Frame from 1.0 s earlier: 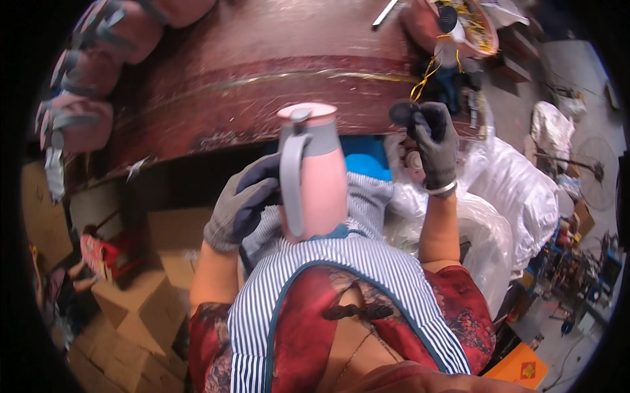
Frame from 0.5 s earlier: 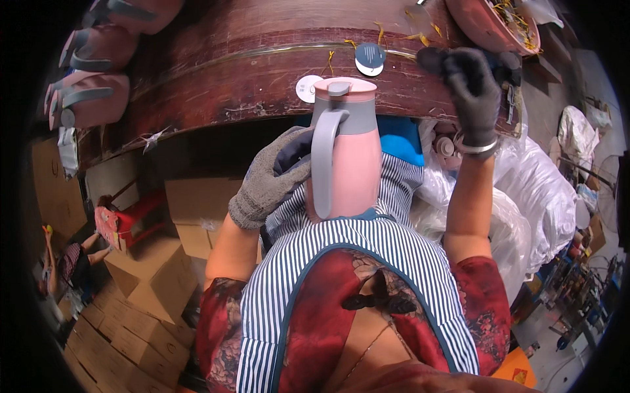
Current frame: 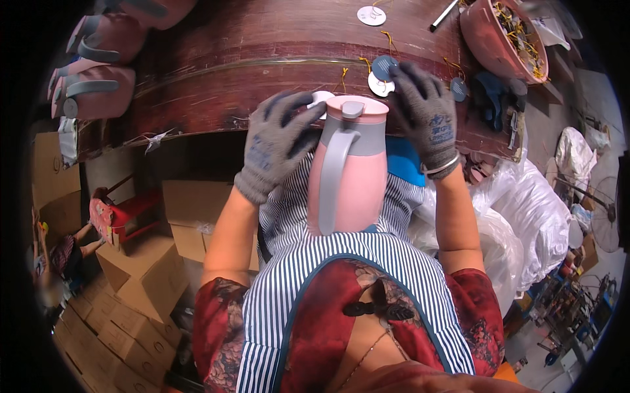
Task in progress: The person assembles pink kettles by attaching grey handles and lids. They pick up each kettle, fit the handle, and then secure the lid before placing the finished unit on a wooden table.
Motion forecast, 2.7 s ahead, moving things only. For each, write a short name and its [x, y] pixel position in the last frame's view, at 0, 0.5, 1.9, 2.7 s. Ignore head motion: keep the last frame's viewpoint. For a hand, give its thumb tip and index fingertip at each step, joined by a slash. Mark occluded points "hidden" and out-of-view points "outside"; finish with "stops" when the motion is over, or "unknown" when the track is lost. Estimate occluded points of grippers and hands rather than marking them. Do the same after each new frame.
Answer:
pink kettle with grey handle: [348, 167] [348, 167] [356, 173] [368, 174]
round tag with yellow string: [321, 102] [285, 71] [382, 168] [380, 132]
left hand: [310, 136]/[317, 106] [280, 78]/[284, 71] [342, 169]/[346, 152] [348, 156]/[351, 123]
right hand: [401, 98]/[398, 68] [372, 100]/[379, 57] [383, 175]/[394, 154] [416, 161]/[445, 105]

